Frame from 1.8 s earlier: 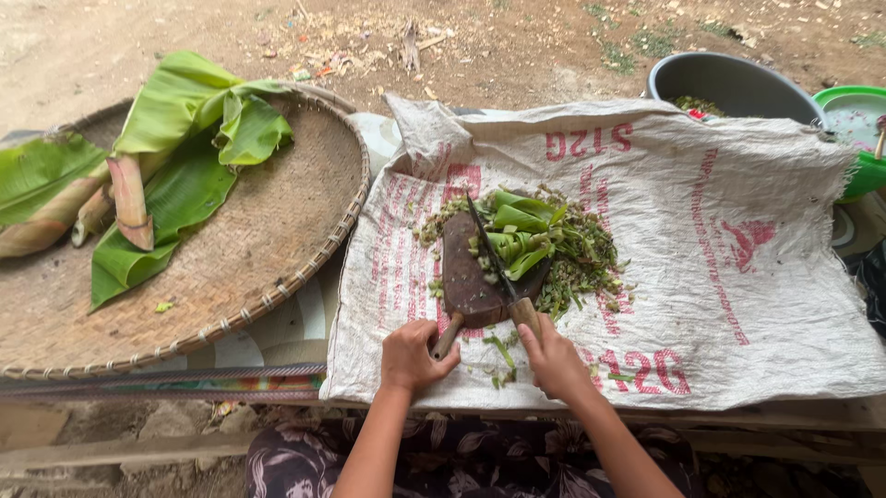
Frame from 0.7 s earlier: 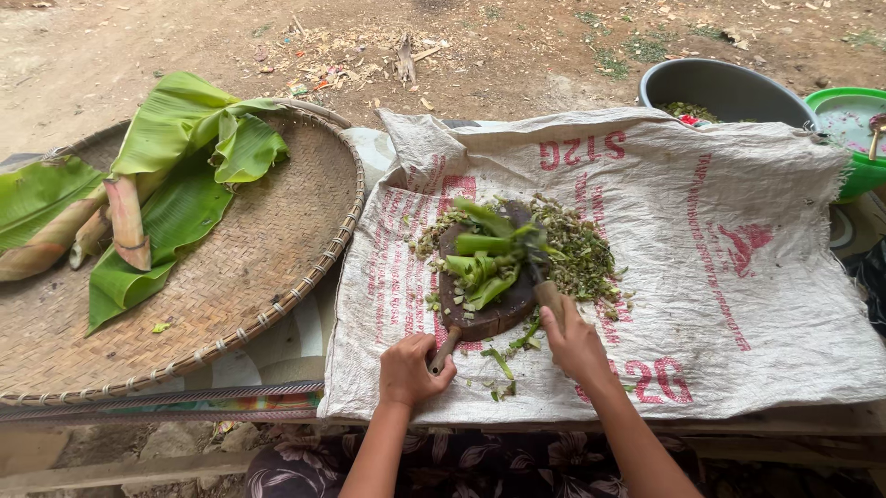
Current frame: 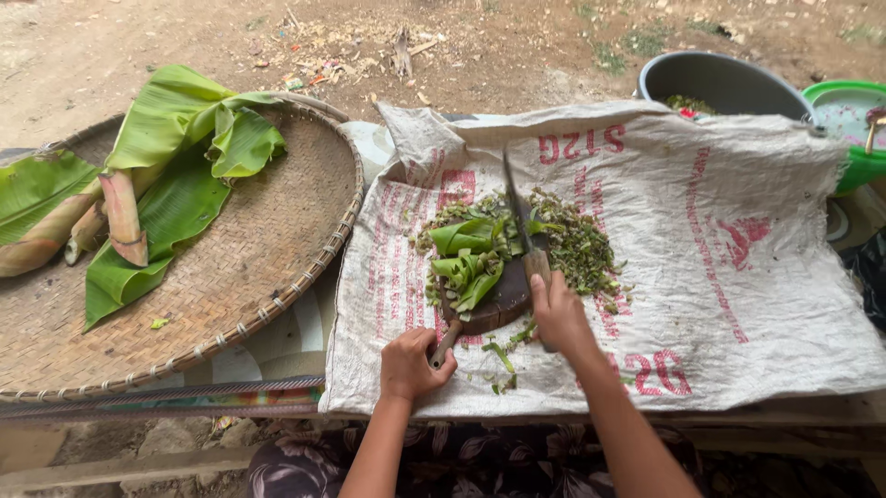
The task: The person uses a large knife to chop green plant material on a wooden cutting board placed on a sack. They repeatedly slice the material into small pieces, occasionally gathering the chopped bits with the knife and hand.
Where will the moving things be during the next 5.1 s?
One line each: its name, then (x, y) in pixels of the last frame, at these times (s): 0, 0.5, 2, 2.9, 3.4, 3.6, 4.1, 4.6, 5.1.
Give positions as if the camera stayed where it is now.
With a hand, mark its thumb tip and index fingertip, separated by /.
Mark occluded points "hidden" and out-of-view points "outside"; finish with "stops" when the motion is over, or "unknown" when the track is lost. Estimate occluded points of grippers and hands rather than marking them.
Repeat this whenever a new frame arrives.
large knife with wooden handle: (527, 242) (519, 250) (550, 252) (473, 302) (527, 265) (539, 250) (514, 270) (575, 255) (544, 279)
pile of chopped green leaves: (471, 257) (471, 257) (471, 257) (473, 252) (498, 239) stops
left hand: (446, 349)/(430, 356) (446, 349)/(430, 351) (445, 348)/(434, 347) (446, 348)/(441, 335) (447, 346)/(441, 335) (447, 344)/(439, 335) (447, 346)/(436, 347) stops
right hand: (536, 284)/(539, 295) (528, 283)/(533, 297) (563, 272)/(561, 296) (495, 341)/(510, 337) (544, 295)/(549, 309) (546, 291)/(545, 303) (530, 307)/(537, 319) (588, 294)/(571, 298) (555, 315)/(542, 326)

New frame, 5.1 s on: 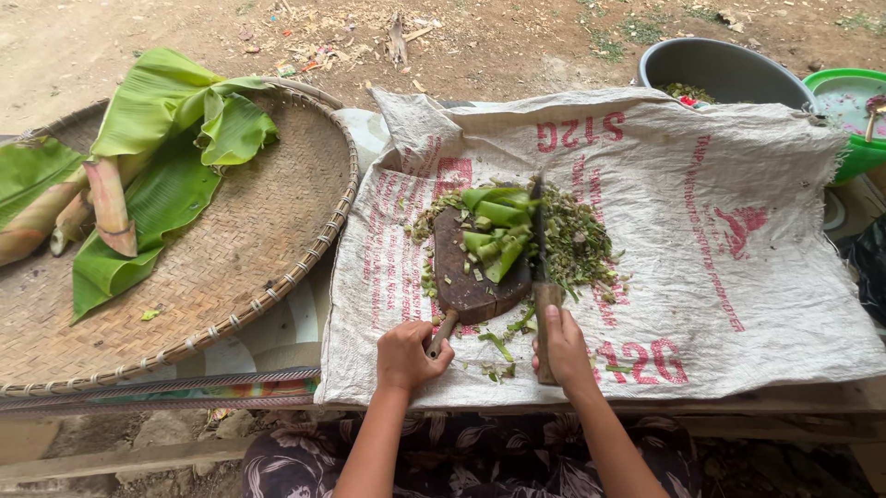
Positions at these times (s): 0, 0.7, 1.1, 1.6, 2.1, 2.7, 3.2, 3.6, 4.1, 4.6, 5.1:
large knife with wooden handle: (541, 271) (506, 267) (490, 273) (542, 267) (509, 280) (517, 271) (504, 260) (499, 255) (504, 260) (575, 228) (553, 232)
pile of chopped green leaves: (500, 228) (500, 228) (500, 228) (500, 228) (465, 235) (473, 231) (473, 231) (473, 231) (473, 231) (473, 231) (484, 235)
right hand: (553, 307)/(539, 319) (520, 295)/(520, 303) (501, 307)/(512, 318) (555, 303)/(535, 311) (523, 320)/(507, 322) (537, 311)/(530, 320) (515, 303)/(513, 315) (507, 298)/(507, 313) (515, 291)/(520, 304) (585, 275)/(590, 273) (590, 267)/(595, 235)

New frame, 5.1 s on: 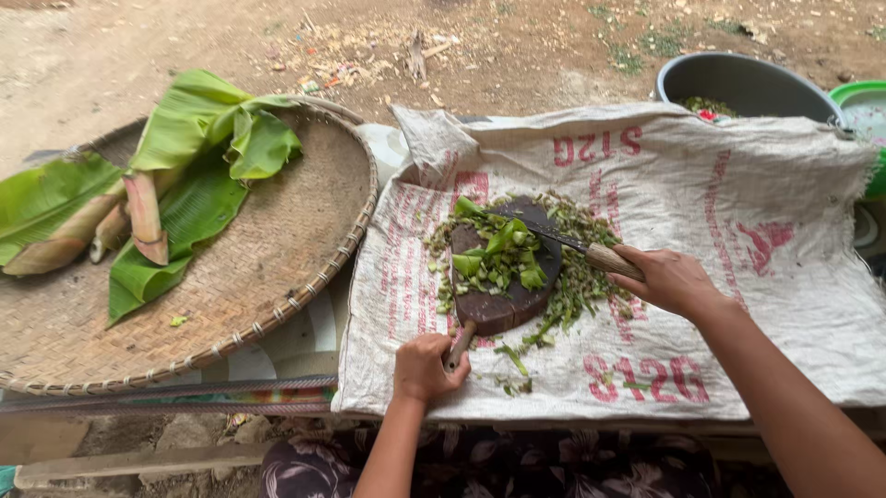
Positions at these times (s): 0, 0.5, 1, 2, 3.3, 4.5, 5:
large knife with wooden handle: (570, 245) (525, 306) (520, 294) (531, 270) (546, 254) (538, 252) (555, 217)
pile of chopped green leaves: (501, 248) (503, 254) (519, 249) (538, 243) stops
right hand: (608, 280)/(614, 247) (545, 347)/(551, 337) (547, 351)/(563, 326) (546, 303)/(552, 308) (559, 302)/(558, 304) (546, 292)/(554, 302) (578, 247)/(588, 234)

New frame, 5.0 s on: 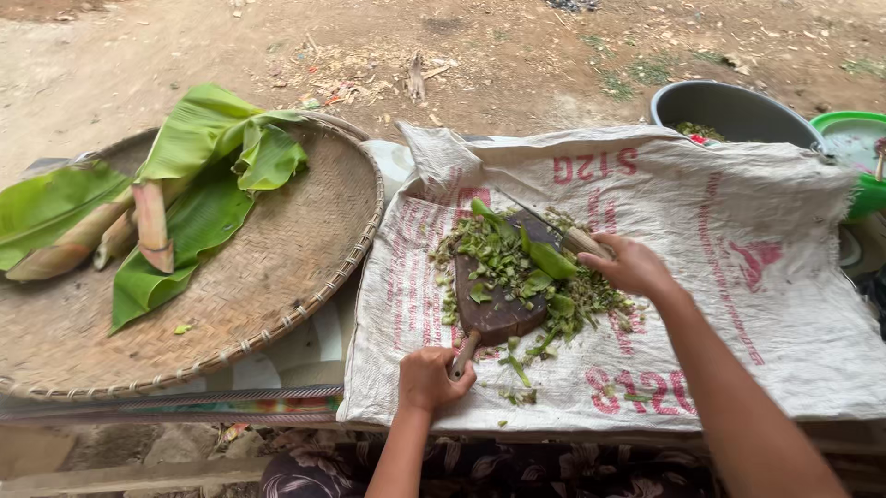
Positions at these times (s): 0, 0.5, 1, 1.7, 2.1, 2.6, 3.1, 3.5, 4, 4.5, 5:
large knife with wooden handle: (556, 230) (598, 277) (511, 296) (544, 289) (560, 288) (567, 325) (537, 293) (526, 295) (558, 277) (485, 331) (550, 275)
pile of chopped green leaves: (509, 257) (531, 283) (536, 272) (536, 272) (536, 272) (536, 272) (536, 272) (536, 272) (536, 272) (536, 272) (527, 244)
right hand: (579, 258)/(588, 247) (658, 310)/(654, 279) (525, 339)/(531, 303) (566, 330)/(571, 299) (581, 324)/(580, 296) (565, 372)/(585, 338) (546, 324)/(556, 288) (547, 333)/(556, 301) (572, 324)/(581, 291) (517, 396)/(507, 357) (585, 312)/(581, 279)

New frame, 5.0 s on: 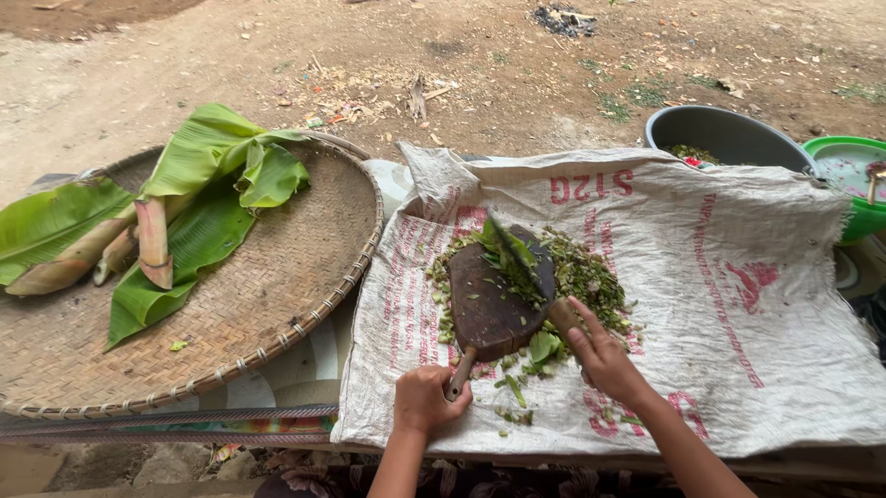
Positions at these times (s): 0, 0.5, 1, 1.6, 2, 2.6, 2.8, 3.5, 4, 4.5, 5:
large knife with wooden handle: (543, 293) (542, 270) (533, 303) (545, 291) (531, 293) (494, 328) (524, 309) (544, 289) (521, 294) (529, 310) (533, 329)
pile of chopped green leaves: (518, 263) (518, 274) (518, 274) (518, 274) (518, 274) (518, 274) (531, 274) (528, 276) (532, 276) (558, 282) (577, 284)
right hand: (577, 330)/(574, 298) (561, 305)/(561, 274) (566, 336)/(562, 308) (561, 341)/(569, 306) (548, 339)/(553, 304) (524, 372)/(519, 342) (546, 346)/(545, 317) (559, 341)/(564, 305) (528, 325)/(534, 292) (552, 338)/(552, 322) (582, 372)/(570, 349)

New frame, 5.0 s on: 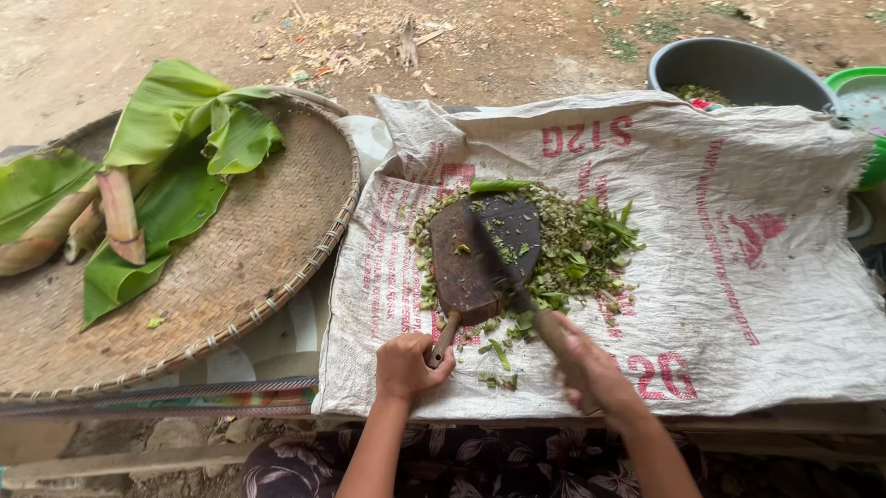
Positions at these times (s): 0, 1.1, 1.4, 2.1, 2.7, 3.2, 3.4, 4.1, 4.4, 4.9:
large knife with wooden handle: (521, 295) (495, 251) (574, 222) (550, 367) (576, 404) (647, 318) (639, 331) (581, 282) (557, 241) (528, 260)
pile of chopped green leaves: (573, 249) (573, 249) (576, 243) (579, 250) (579, 250) (585, 240) (587, 237) (549, 228) (518, 234) (518, 234)
right hand: (570, 338)/(560, 314) (532, 276)/(521, 255) (585, 254)/(589, 230) (595, 434)/(590, 385) (644, 452)/(621, 407) (699, 371)/(686, 334) (684, 379)/(678, 345) (590, 315)/(598, 292) (567, 298)/(576, 265) (545, 299)/(557, 300)

